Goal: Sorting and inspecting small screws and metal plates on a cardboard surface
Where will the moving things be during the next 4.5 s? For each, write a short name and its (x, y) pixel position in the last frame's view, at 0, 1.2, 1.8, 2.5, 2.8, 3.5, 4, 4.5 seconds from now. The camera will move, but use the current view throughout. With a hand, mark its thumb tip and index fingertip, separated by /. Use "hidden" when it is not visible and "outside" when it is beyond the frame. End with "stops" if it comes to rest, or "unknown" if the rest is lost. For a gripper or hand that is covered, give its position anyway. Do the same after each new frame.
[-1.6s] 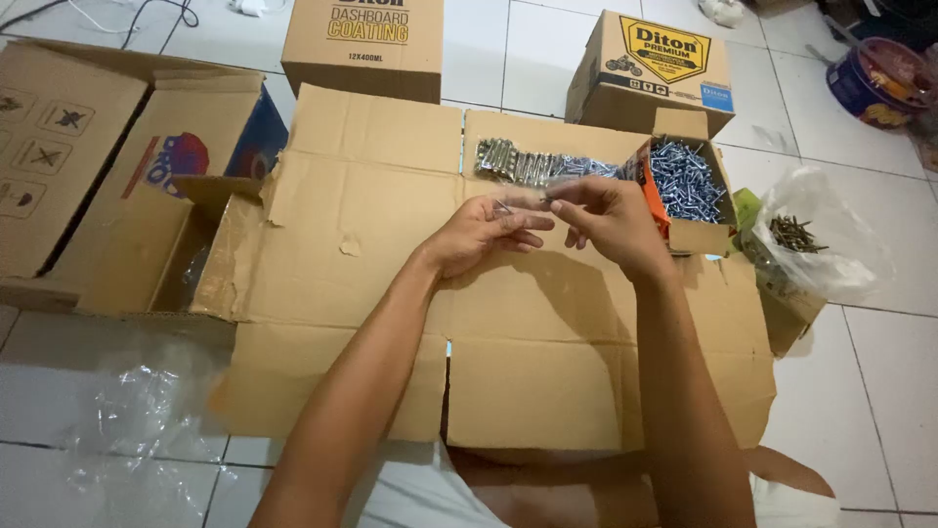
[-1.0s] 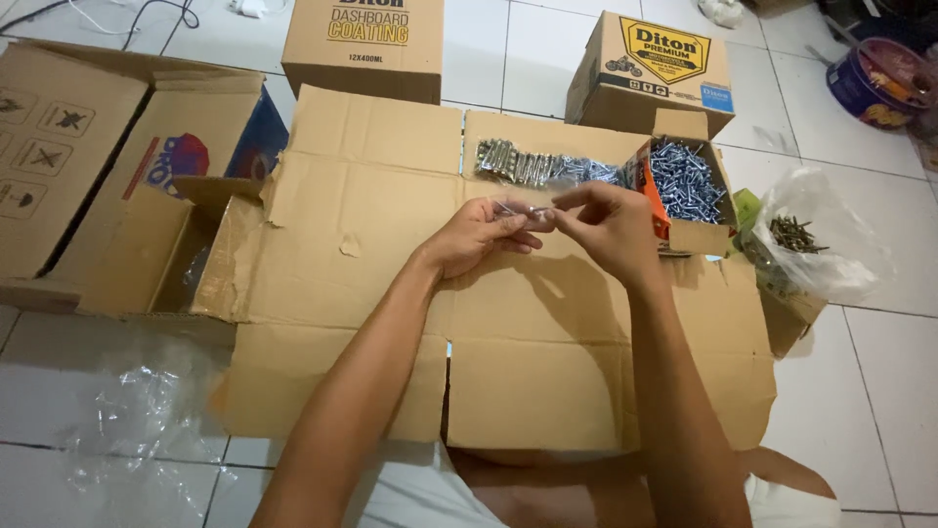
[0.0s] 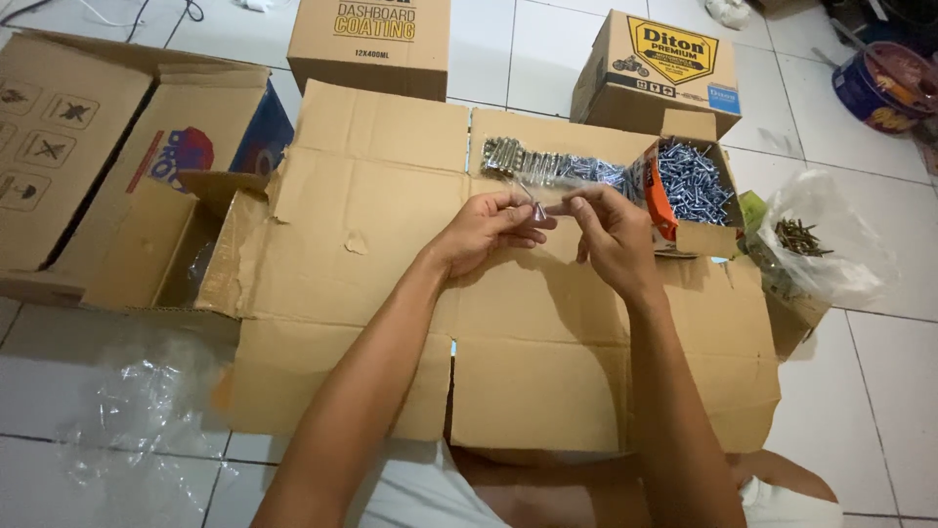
left hand: (527, 207)/(533, 207) (529, 230)/(527, 223) (524, 223)/(530, 214) (521, 212)/(523, 210) (520, 219)/(525, 206) (525, 211)/(529, 208) (535, 218)/(531, 219) (531, 224)/(530, 221)
right hand: (579, 200)/(567, 194) (569, 202)/(551, 199) (572, 211)/(566, 197) (563, 219)/(554, 212) (546, 227)/(542, 217) (536, 234)/(543, 228) (544, 224)/(553, 219) (563, 221)/(548, 217)

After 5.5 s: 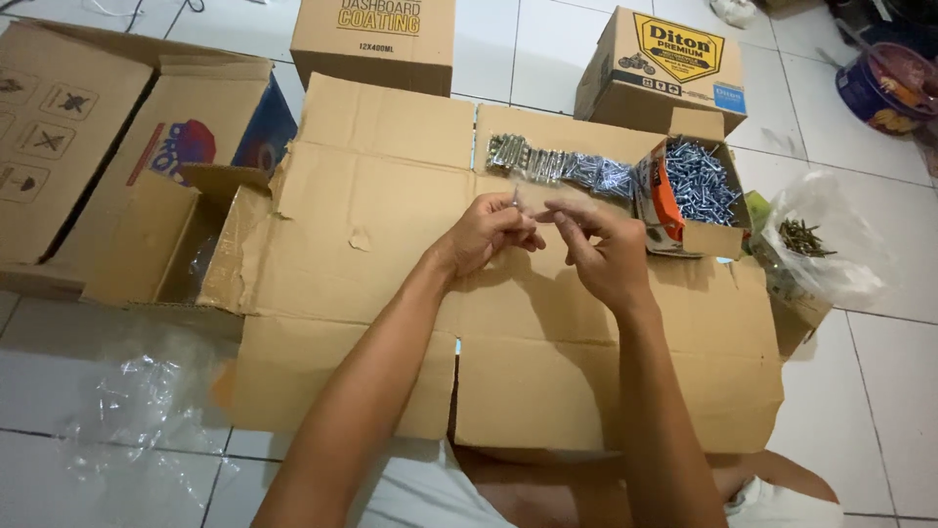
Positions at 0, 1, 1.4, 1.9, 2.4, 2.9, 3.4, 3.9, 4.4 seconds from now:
small clear plastic bag with screws: (533, 202) (541, 195) (533, 199) (477, 162) (492, 171) (494, 178) (501, 182) (526, 201) (529, 207)
small bluish silver screw: hidden hidden hidden hidden hidden hidden (720, 191) (612, 189) (599, 204)
left hand: (528, 222)/(528, 221) (532, 204)/(539, 195) (516, 182)/(531, 179) (439, 144)/(472, 137) (460, 147)/(492, 149) (469, 153)/(496, 166) (481, 159)/(506, 168) (515, 185)/(532, 178) (525, 193)/(539, 185)
right hand: (559, 215)/(546, 198) (580, 206)/(570, 197) (586, 203)/(585, 178) (673, 202)/(689, 185) (681, 205)/(687, 199) (682, 204)/(692, 191) (706, 185)/(713, 188) (615, 189)/(627, 181) (609, 205)/(608, 198)

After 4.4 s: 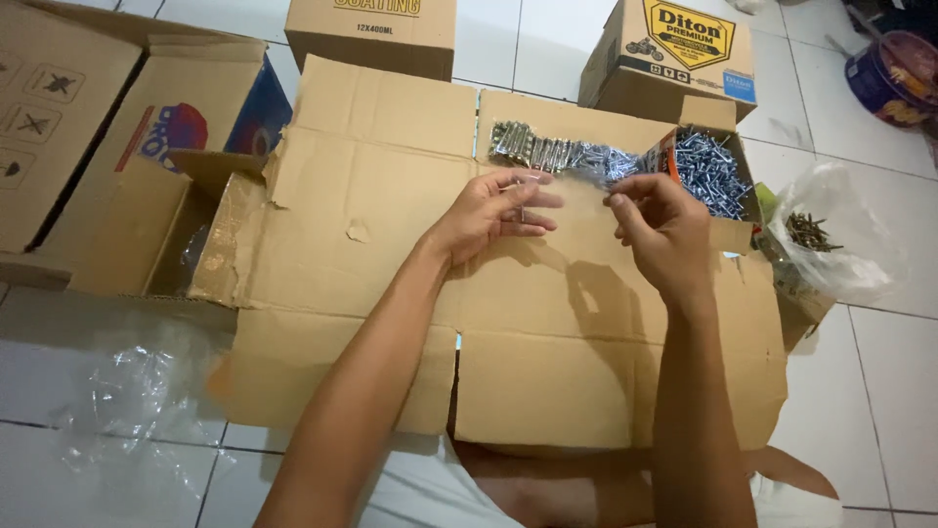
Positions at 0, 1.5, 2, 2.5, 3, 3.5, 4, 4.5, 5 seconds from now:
small clear plastic bag with screws: (535, 199) (547, 202) (546, 204) (553, 206) (559, 205) (562, 206) (557, 209) stops
small bluish silver screw: (608, 198) (560, 217) (553, 227) hidden hidden hidden hidden hidden hidden
left hand: (531, 186)/(546, 177) (540, 212)/(551, 186) (543, 216)/(553, 184) (544, 221)/(556, 180) (545, 214)/(558, 188) (544, 213)/(558, 200) (548, 227)/(556, 206) (541, 235)/(556, 216) (544, 242)/(560, 212)
right hand: (618, 199)/(618, 192) (571, 227)/(567, 202) (564, 224)/(584, 204) (552, 235)/(560, 224) (561, 221)/(572, 217) (562, 225)/(557, 214) (559, 227)/(562, 224) (569, 228)/(567, 226) (581, 221)/(582, 222)

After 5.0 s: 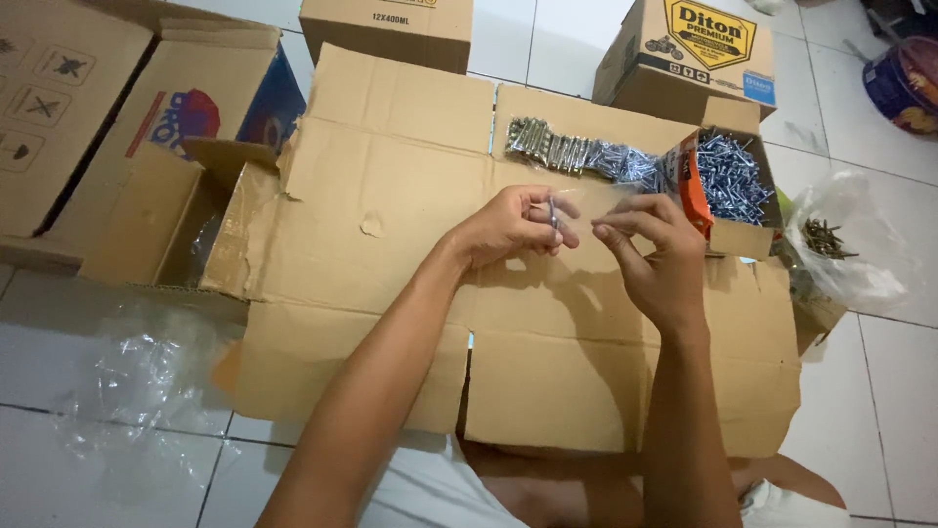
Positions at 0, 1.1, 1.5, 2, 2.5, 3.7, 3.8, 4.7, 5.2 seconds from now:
small clear plastic bag with screws: (569, 211) (568, 201) (554, 195) (560, 194) (559, 201) (576, 241) (581, 245) (579, 247) (590, 248)
small bluish silver screw: hidden hidden hidden hidden hidden hidden hidden (662, 204) (649, 226)
left hand: (556, 241)/(573, 211) (561, 208)/(570, 193) (552, 215)/(555, 176) (560, 213)/(563, 165) (557, 223)/(557, 171) (570, 280)/(551, 212) (576, 285)/(555, 214) (580, 273)/(566, 216) (582, 273)/(574, 220)
right hand: (597, 221)/(598, 222) (625, 230)/(655, 192) (624, 307)/(659, 272) (764, 487)/(825, 464) unknown

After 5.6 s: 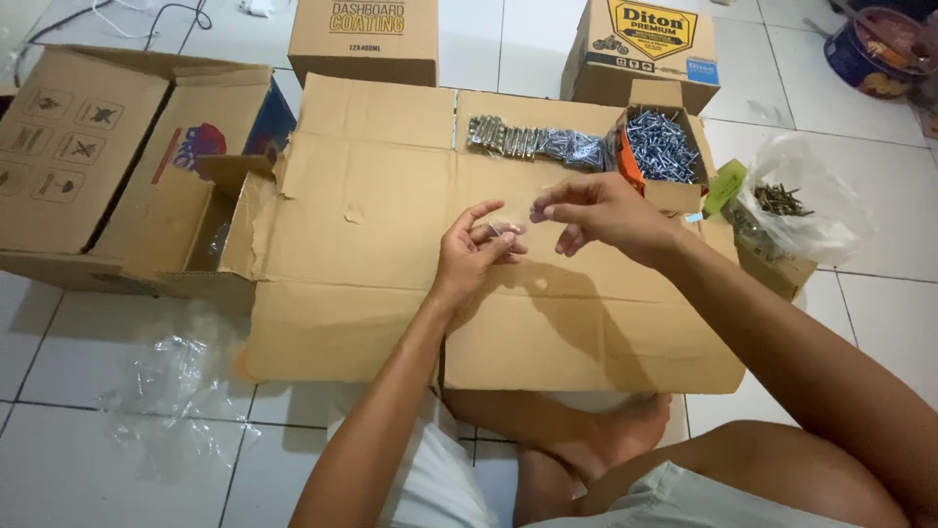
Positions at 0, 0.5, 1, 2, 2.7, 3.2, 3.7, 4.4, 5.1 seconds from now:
small clear plastic bag with screws: (513, 227) (506, 228) (504, 228) (505, 229) (503, 231) (505, 246) (513, 246) (507, 243) (512, 231)
small bluish silver screw: (536, 214) (525, 221) (519, 224) (520, 219) (515, 227) hidden hidden hidden hidden
left hand: (511, 238)/(499, 202) (516, 240)/(511, 223) (515, 239)/(511, 224) (513, 238)/(510, 227) (508, 236)/(506, 227) (507, 243)/(502, 236) (511, 243)/(505, 231) (501, 229)/(502, 217) (506, 242)/(503, 210)
right hand: (550, 213)/(538, 204) (534, 222)/(531, 217) (526, 226)/(525, 217) (531, 227)/(535, 225) (529, 236)/(521, 229) (527, 243)/(513, 241) (544, 227)/(536, 220) (545, 224)/(530, 222) (549, 217)/(539, 211)

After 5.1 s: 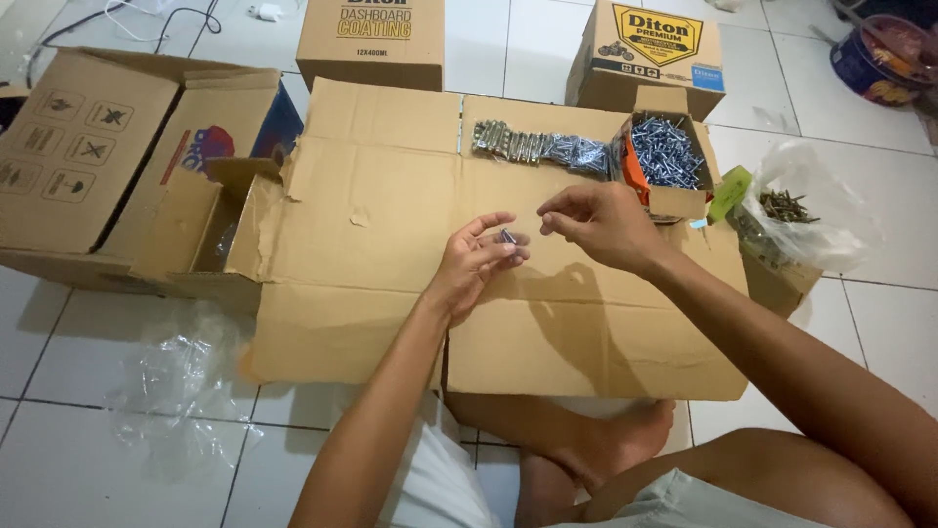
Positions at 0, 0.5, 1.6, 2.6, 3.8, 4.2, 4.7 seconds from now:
small clear plastic bag with screws: (516, 235) (512, 238) (516, 242) (518, 236) (476, 215) (420, 187) (485, 220)
left hand: (510, 245)/(507, 213) (515, 251)/(515, 222) (517, 243)/(519, 247) (505, 238)/(514, 225) (482, 227)/(464, 190) (431, 202)/(405, 165) (498, 246)/(472, 189)
right hand: (553, 220)/(543, 214) (547, 226)/(536, 220) (550, 209)/(547, 215) (545, 212)/(536, 212) (614, 157)/(608, 137) (659, 171)/(652, 164) (663, 139)/(661, 133)

